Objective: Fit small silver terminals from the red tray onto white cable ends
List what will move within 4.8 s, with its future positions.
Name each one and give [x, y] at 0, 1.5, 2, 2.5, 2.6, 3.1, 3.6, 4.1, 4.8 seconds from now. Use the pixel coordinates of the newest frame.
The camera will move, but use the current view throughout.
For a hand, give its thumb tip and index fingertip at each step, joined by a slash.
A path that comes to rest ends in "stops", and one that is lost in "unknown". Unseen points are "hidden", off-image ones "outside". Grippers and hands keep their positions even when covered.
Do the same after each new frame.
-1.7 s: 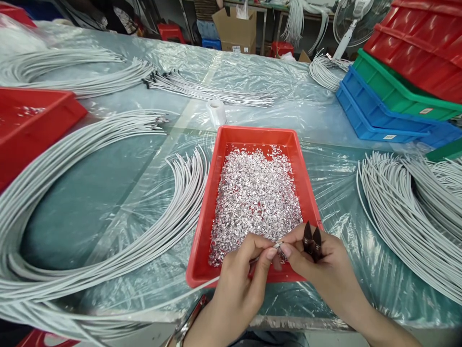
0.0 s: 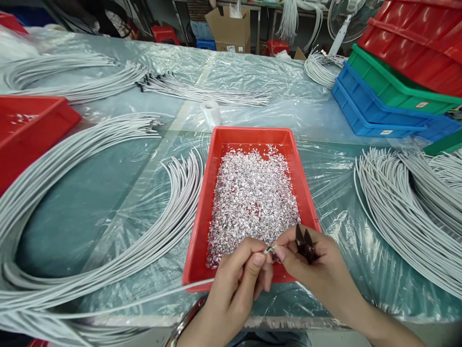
small dark metal snips: [305, 246] hidden hidden [304, 233] [296, 232] [306, 227] [311, 228] [309, 229] [304, 230]
left hand: [261, 252]/[267, 273] [184, 285]/[182, 276] [214, 335]/[219, 328] unknown

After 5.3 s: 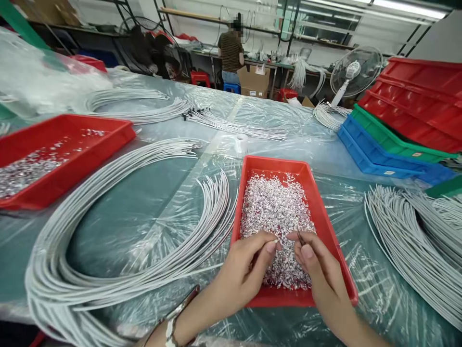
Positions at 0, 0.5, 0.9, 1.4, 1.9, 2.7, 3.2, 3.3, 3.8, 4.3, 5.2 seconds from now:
small dark metal snips: [302, 242] [297, 246] [290, 249] [289, 248] [287, 250] [288, 250] [290, 252] [291, 253] [304, 250] [308, 248] [307, 244]
white cable: [184, 277] [189, 270] [192, 266] [198, 263] [199, 262] [203, 259] [204, 258] [204, 258] [203, 260] [206, 260] [208, 263]
left hand: [275, 246]/[278, 261] [272, 241]/[283, 243] [275, 244]/[286, 241] [275, 246]/[287, 245] [273, 251]/[286, 248] [273, 252]/[280, 254] [274, 252]/[283, 252] [274, 251]/[283, 248] [274, 250]/[283, 247] [277, 253]/[290, 247] [277, 252]/[282, 254]
right hand: [299, 247]/[288, 239] [290, 248]/[282, 244] [283, 255]/[278, 246] [281, 254]/[275, 242] [280, 256]/[274, 240] [277, 256]/[274, 233] [281, 260]/[276, 236] [283, 261]/[278, 237] [282, 254]/[284, 247] [284, 252]/[287, 253] [286, 249]/[285, 252]

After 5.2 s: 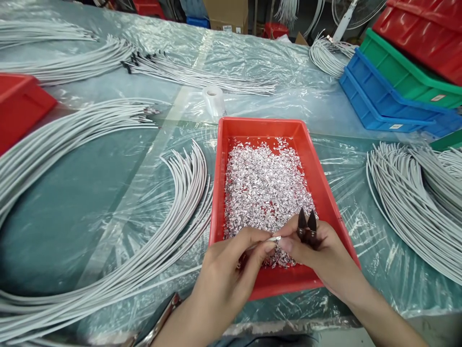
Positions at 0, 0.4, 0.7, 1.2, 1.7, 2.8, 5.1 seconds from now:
small dark metal snips: [307, 230] [307, 232] [307, 231] [305, 232] [305, 232] [305, 235] [315, 224]
left hand: [267, 243]/[274, 245] [267, 244]/[274, 247] [268, 247]/[272, 253] [267, 249]/[273, 257] [264, 245]/[274, 257] [266, 245]/[270, 269] [117, 325]/[142, 302]
right hand: [279, 239]/[277, 243] [277, 237]/[278, 244] [278, 238]/[281, 245] [278, 239]/[283, 245] [277, 239]/[283, 245] [277, 239]/[283, 250] [295, 229]/[293, 225]

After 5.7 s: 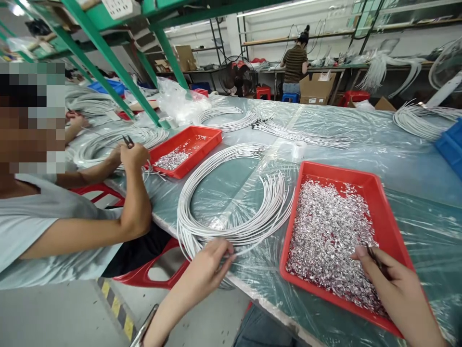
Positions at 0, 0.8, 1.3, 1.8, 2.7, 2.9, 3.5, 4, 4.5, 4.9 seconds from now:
small dark metal snips: [378, 262] [376, 267] [358, 266] [345, 263] [341, 264] [340, 265] [342, 270] [342, 272] [342, 273] [362, 274]
white cable: hidden [247, 255] [253, 248] [257, 243] [257, 243] [258, 242] [260, 241] [263, 240] stops
left hand: [234, 255]/[234, 260] [319, 242]/[315, 258] [327, 252]/[325, 267] [323, 252]/[317, 270] [324, 264]/[327, 278] [322, 265]/[327, 278] [322, 266]/[327, 281] [324, 266]/[333, 276] [322, 266]/[320, 282] [327, 267]/[324, 283]
right hand: [354, 252]/[357, 262] [352, 253]/[354, 266] [344, 257]/[337, 268] [330, 259]/[329, 263] [326, 263]/[326, 263] [326, 263]/[324, 266] [324, 267]/[325, 268] [325, 270]/[325, 271] [329, 272]/[325, 269] [334, 273]/[337, 268]

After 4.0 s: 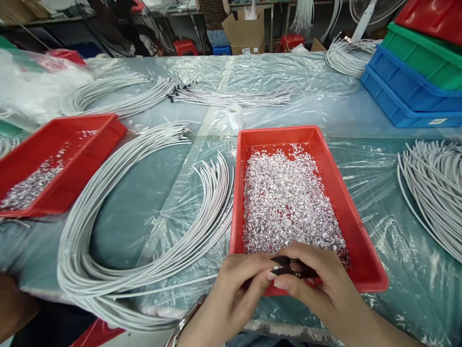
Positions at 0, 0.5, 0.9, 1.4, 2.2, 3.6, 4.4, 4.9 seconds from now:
small dark metal snips: [294, 268] [295, 267] [313, 268] [312, 262] [311, 259] [328, 274] [321, 310] [322, 325]
left hand: [273, 270]/[285, 276] [270, 273]/[271, 293] [275, 273]/[275, 294] [276, 277]/[273, 299] [277, 276]/[278, 309] [285, 290]/[286, 297] [282, 276]/[284, 287] [279, 276]/[284, 286]
right hand: [273, 278]/[276, 274] [278, 277]/[277, 269] [284, 278]/[285, 274] [281, 273]/[287, 275] [281, 275]/[289, 281] [296, 290]/[293, 282] [320, 284]/[296, 285] [312, 287]/[290, 281]

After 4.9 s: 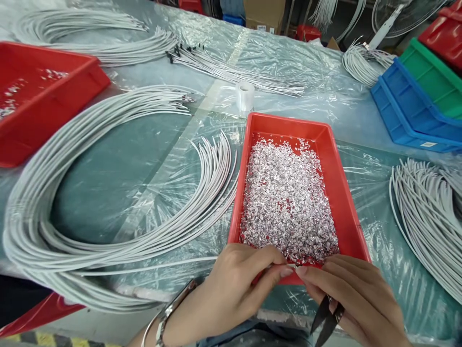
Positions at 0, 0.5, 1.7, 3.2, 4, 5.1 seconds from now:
small dark metal snips: [328, 316] hidden [343, 265] [322, 261] [318, 260] [323, 291]
left hand: [284, 267]/[287, 277] [281, 267]/[285, 280] [279, 260]/[281, 274] [285, 261]/[286, 264] stops

